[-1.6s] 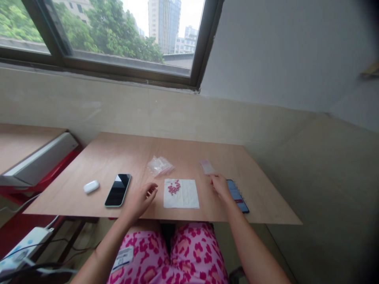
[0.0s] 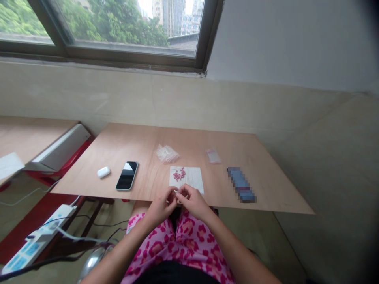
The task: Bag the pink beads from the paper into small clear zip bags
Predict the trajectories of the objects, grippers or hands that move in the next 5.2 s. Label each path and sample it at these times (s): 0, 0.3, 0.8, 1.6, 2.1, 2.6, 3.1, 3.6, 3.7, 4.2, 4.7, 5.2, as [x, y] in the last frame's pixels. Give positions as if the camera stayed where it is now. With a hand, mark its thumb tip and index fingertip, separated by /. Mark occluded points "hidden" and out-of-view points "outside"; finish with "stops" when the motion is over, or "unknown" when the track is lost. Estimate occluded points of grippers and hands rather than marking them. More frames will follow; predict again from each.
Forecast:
small clear zip bag: [176, 194] [179, 192] [174, 198] [176, 202] [173, 204] [176, 203] [175, 203] [178, 201] [177, 201] [175, 199] stops
left hand: [176, 198]/[179, 191] [177, 203]/[181, 185] [180, 207]/[179, 190] [182, 211]/[181, 194] [183, 213]/[184, 197] [182, 211]/[182, 197] [181, 207]/[183, 197] [178, 204]/[181, 198] [178, 203]/[181, 197] [179, 206]/[179, 192] stops
right hand: [177, 195]/[179, 197] [180, 194]/[180, 193] [178, 198]/[177, 193] [184, 202]/[176, 207] [178, 206]/[177, 211] [178, 202]/[182, 211] [175, 201]/[172, 206] [173, 200]/[172, 206] [174, 198]/[172, 205] [174, 198]/[173, 204] [174, 203]/[174, 204] [175, 202]/[174, 201]

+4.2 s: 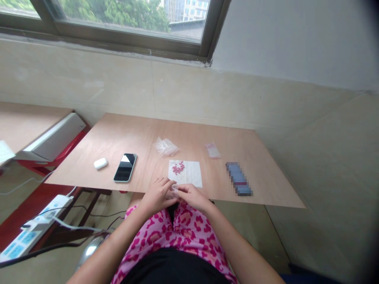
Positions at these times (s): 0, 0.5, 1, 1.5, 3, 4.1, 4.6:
small clear zip bag: [174, 192] [172, 192] [172, 192] [166, 182] [168, 178] [164, 171] [168, 178]
left hand: [177, 199]/[178, 185] [178, 201]/[177, 184] [178, 201]/[178, 184] [170, 189]/[170, 178] [172, 184]/[171, 172] [168, 174]/[166, 167] [172, 184]/[171, 173]
right hand: [173, 191]/[172, 196] [173, 195]/[173, 196] [174, 194]/[173, 193] [180, 180]/[178, 180] [176, 172]/[174, 174] [181, 176]/[180, 177] [181, 172]/[180, 173]

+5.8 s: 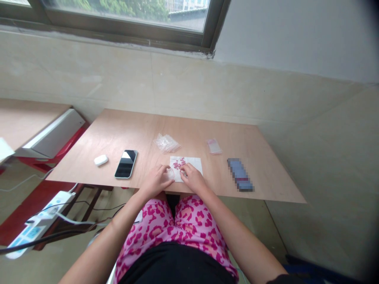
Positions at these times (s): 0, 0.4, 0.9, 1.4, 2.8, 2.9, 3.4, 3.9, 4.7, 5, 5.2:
small clear zip bag: [169, 174] [170, 174] [172, 174] [171, 175] [164, 172] [162, 171] [158, 169] [167, 171] stops
left hand: [173, 180]/[172, 169] [173, 181]/[172, 171] [174, 181]/[173, 170] [174, 181]/[174, 170] [165, 164]/[170, 164] [160, 161]/[169, 163] [155, 158]/[167, 160] [171, 175]/[169, 165] [172, 179]/[171, 168] stops

